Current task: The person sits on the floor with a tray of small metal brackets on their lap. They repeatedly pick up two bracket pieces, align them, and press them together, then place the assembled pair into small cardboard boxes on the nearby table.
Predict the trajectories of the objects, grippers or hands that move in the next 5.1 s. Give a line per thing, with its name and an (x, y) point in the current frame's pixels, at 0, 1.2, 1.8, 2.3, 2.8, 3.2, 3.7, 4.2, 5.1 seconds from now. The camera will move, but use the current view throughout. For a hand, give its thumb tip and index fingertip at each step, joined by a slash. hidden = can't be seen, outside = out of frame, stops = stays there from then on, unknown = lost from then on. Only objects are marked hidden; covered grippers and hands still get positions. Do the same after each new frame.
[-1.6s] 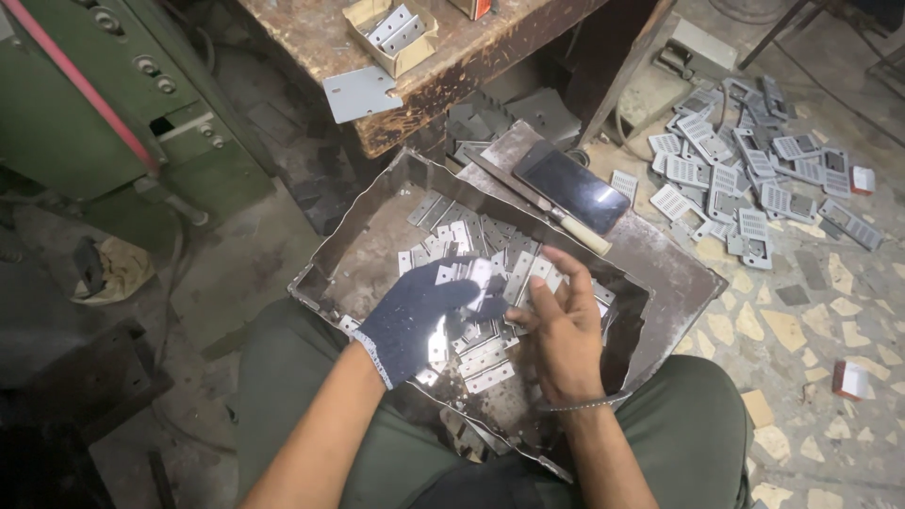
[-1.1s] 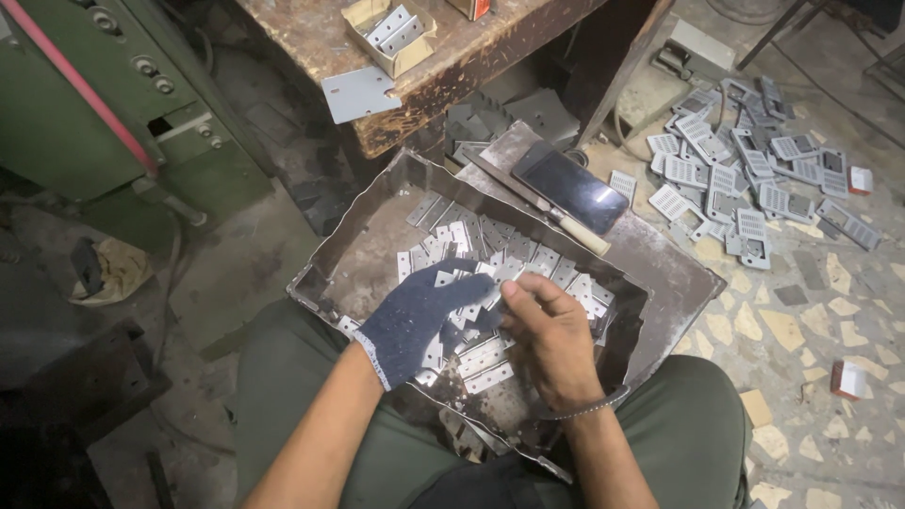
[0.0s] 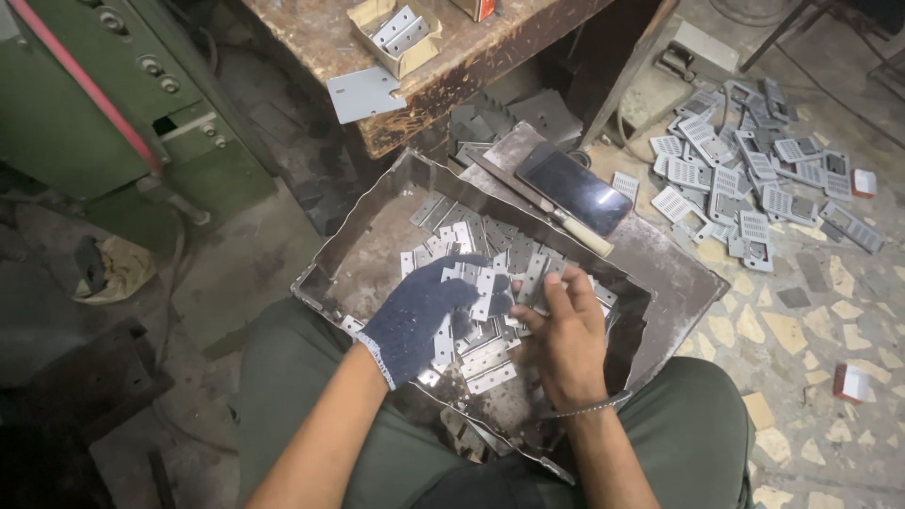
stack of metal hinges: (472, 283) (463, 282) (465, 297) (475, 274) (476, 284) (481, 318) (478, 291) (475, 279) (475, 283)
silver metal hinge: hidden (495, 299) (512, 289) (528, 287) hidden hidden hidden hidden hidden
silver metal hinge: hidden hidden hidden hidden (499, 301) (507, 304) (507, 297) (539, 276) hidden
left hand: (475, 286)/(493, 268) (494, 287)/(501, 288) (480, 286)/(496, 277) (482, 279)/(492, 267) (493, 287)/(507, 280) (496, 293)/(511, 286) (505, 296)/(511, 290) (471, 285)/(490, 274) (501, 291)/(509, 292)
right hand: (549, 278)/(541, 266) (515, 286)/(508, 289) (539, 279)/(525, 281) (532, 283)/(532, 262) (515, 291)/(515, 281) (522, 282)/(517, 278) (517, 287)/(509, 282) (569, 272)/(546, 267) (518, 288)/(507, 283)

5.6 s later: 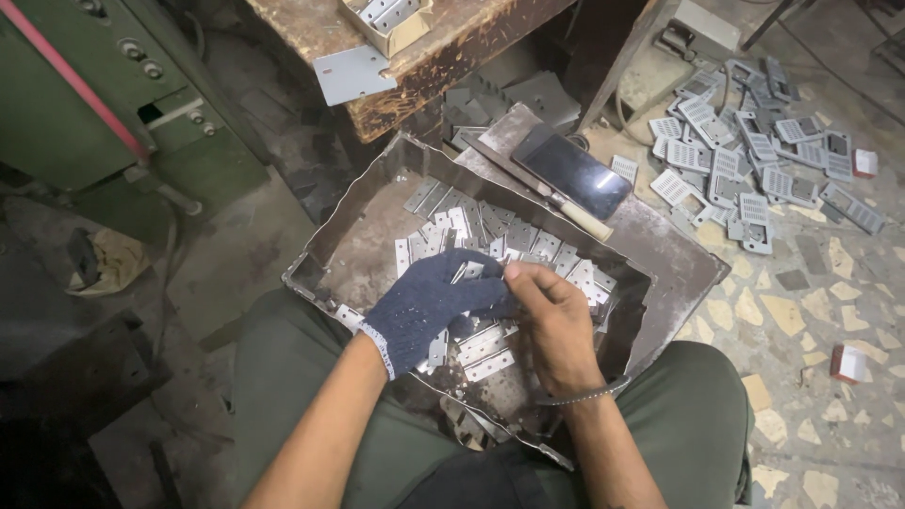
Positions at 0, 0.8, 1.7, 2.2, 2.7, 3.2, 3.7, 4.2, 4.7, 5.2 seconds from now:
silver metal hinge: (502, 280) (531, 275) hidden hidden hidden hidden hidden hidden hidden hidden
silver metal hinge: hidden hidden (503, 283) (503, 278) (503, 277) (523, 274) hidden hidden hidden hidden
left hand: (500, 284)/(504, 277) (459, 269)/(473, 264) (501, 285)/(503, 285) (500, 284)/(496, 275) (491, 278)/(492, 274) (468, 276)/(482, 253) (482, 270)/(491, 261) (488, 274)/(501, 270) (497, 278)/(507, 272) (494, 282)/(506, 276)
right hand: (514, 276)/(504, 273) (540, 269)/(539, 248) (511, 276)/(498, 276) (511, 277)/(498, 274) (527, 277)/(505, 276) (545, 268)/(532, 274) (524, 280)/(518, 267) (515, 276)/(507, 271) (513, 279)/(512, 272) (521, 275)/(514, 275)

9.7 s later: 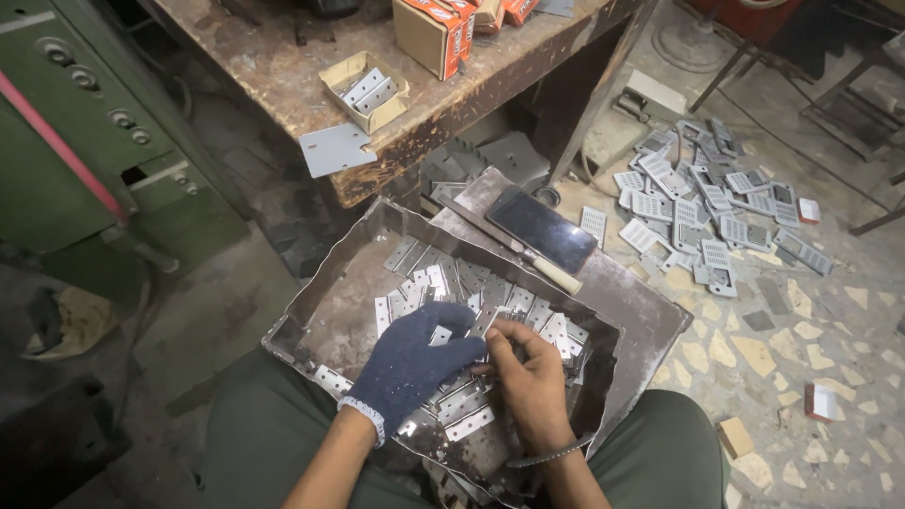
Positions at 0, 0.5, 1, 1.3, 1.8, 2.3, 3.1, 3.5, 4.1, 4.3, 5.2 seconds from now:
left hand: (474, 345)/(469, 321) (468, 331)/(463, 317) (474, 346)/(464, 321) (460, 339)/(461, 319) (429, 334)/(434, 298) (428, 315)/(431, 292) (467, 341)/(478, 323) (474, 343)/(475, 323) (459, 338)/(469, 323) (460, 334)/(464, 319) (447, 316)/(455, 310)
right hand: (490, 333)/(480, 327) (488, 336)/(482, 330) (484, 340)/(482, 332) (494, 341)/(486, 334) (500, 327)/(495, 332) (504, 345)/(513, 302) (485, 333)/(478, 321) (482, 337)/(482, 310) (492, 333)/(491, 304) (488, 333)/(495, 303) (498, 332)/(513, 306)

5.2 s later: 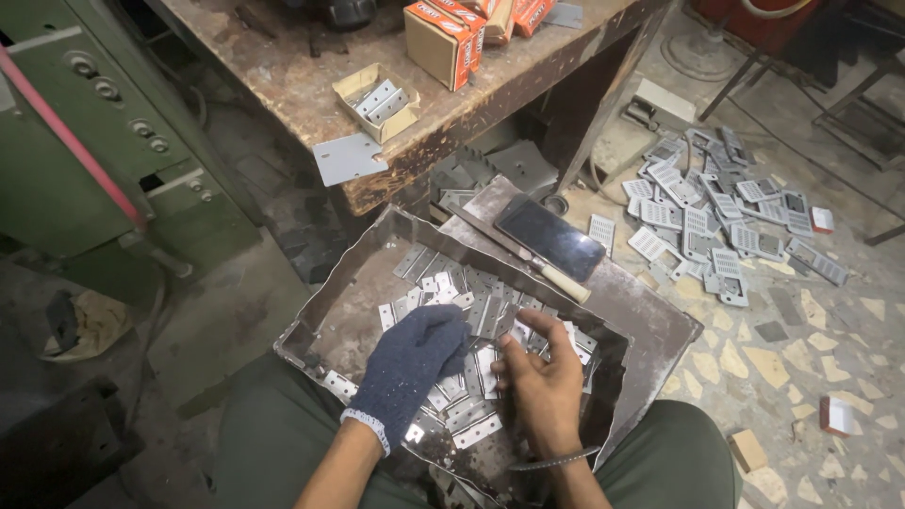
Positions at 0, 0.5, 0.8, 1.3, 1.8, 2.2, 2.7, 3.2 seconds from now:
small open cardboard box of hinges: (376, 103) (376, 103) (376, 103) (385, 87) (398, 99) (418, 119) (485, 220) (542, 362)
flat grey metal plate with holes: (349, 158) (349, 158) (349, 158) (337, 159) (324, 160) (313, 160) (344, 163) (344, 163)
left hand: (456, 325)/(463, 318) (422, 182)/(421, 169) (408, 44)/outside (411, 115)/(381, 63) (419, 123)/(389, 79) (409, 142)/(400, 83) (483, 232)/(474, 185) (537, 374)/(522, 286)
right hand: (506, 340)/(522, 315) (493, 341)/(512, 311) (494, 347)/(512, 319) (489, 350)/(505, 329) (490, 352)/(502, 328) (486, 352)/(498, 327) (510, 326)/(495, 317) (566, 305)/(506, 305)

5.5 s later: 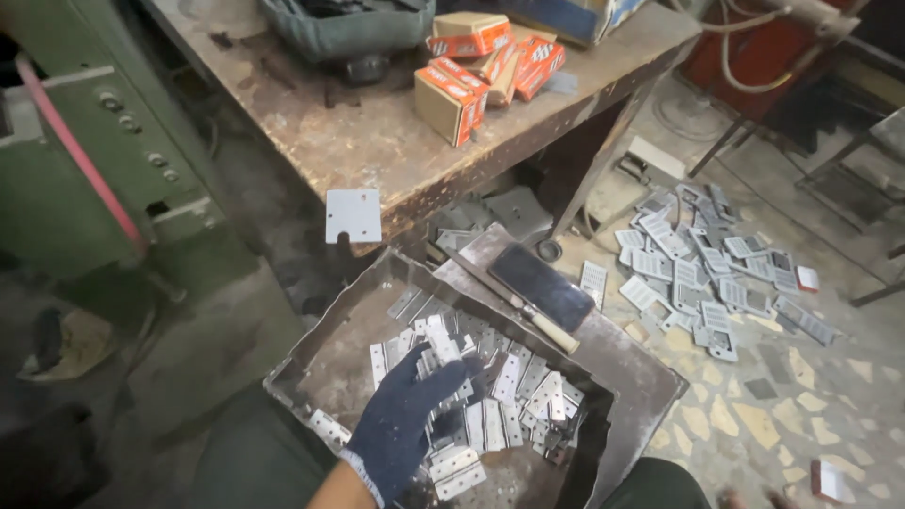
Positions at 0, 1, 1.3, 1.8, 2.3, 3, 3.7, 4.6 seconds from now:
stack of metal hinges: (441, 346) (452, 383) (453, 384) (455, 395) (457, 402) (457, 403) (455, 396) (464, 403)
silver metal hinge: hidden (493, 381) (496, 395) (492, 385) (490, 391) (499, 402) (494, 384) (496, 389)
left hand: (453, 366)/(459, 354) (470, 387)/(484, 383) (476, 386)/(483, 380) (481, 400)/(485, 394) (487, 410)/(492, 393) (482, 412)/(485, 398) (477, 403)/(481, 388) (485, 414)/(486, 394)

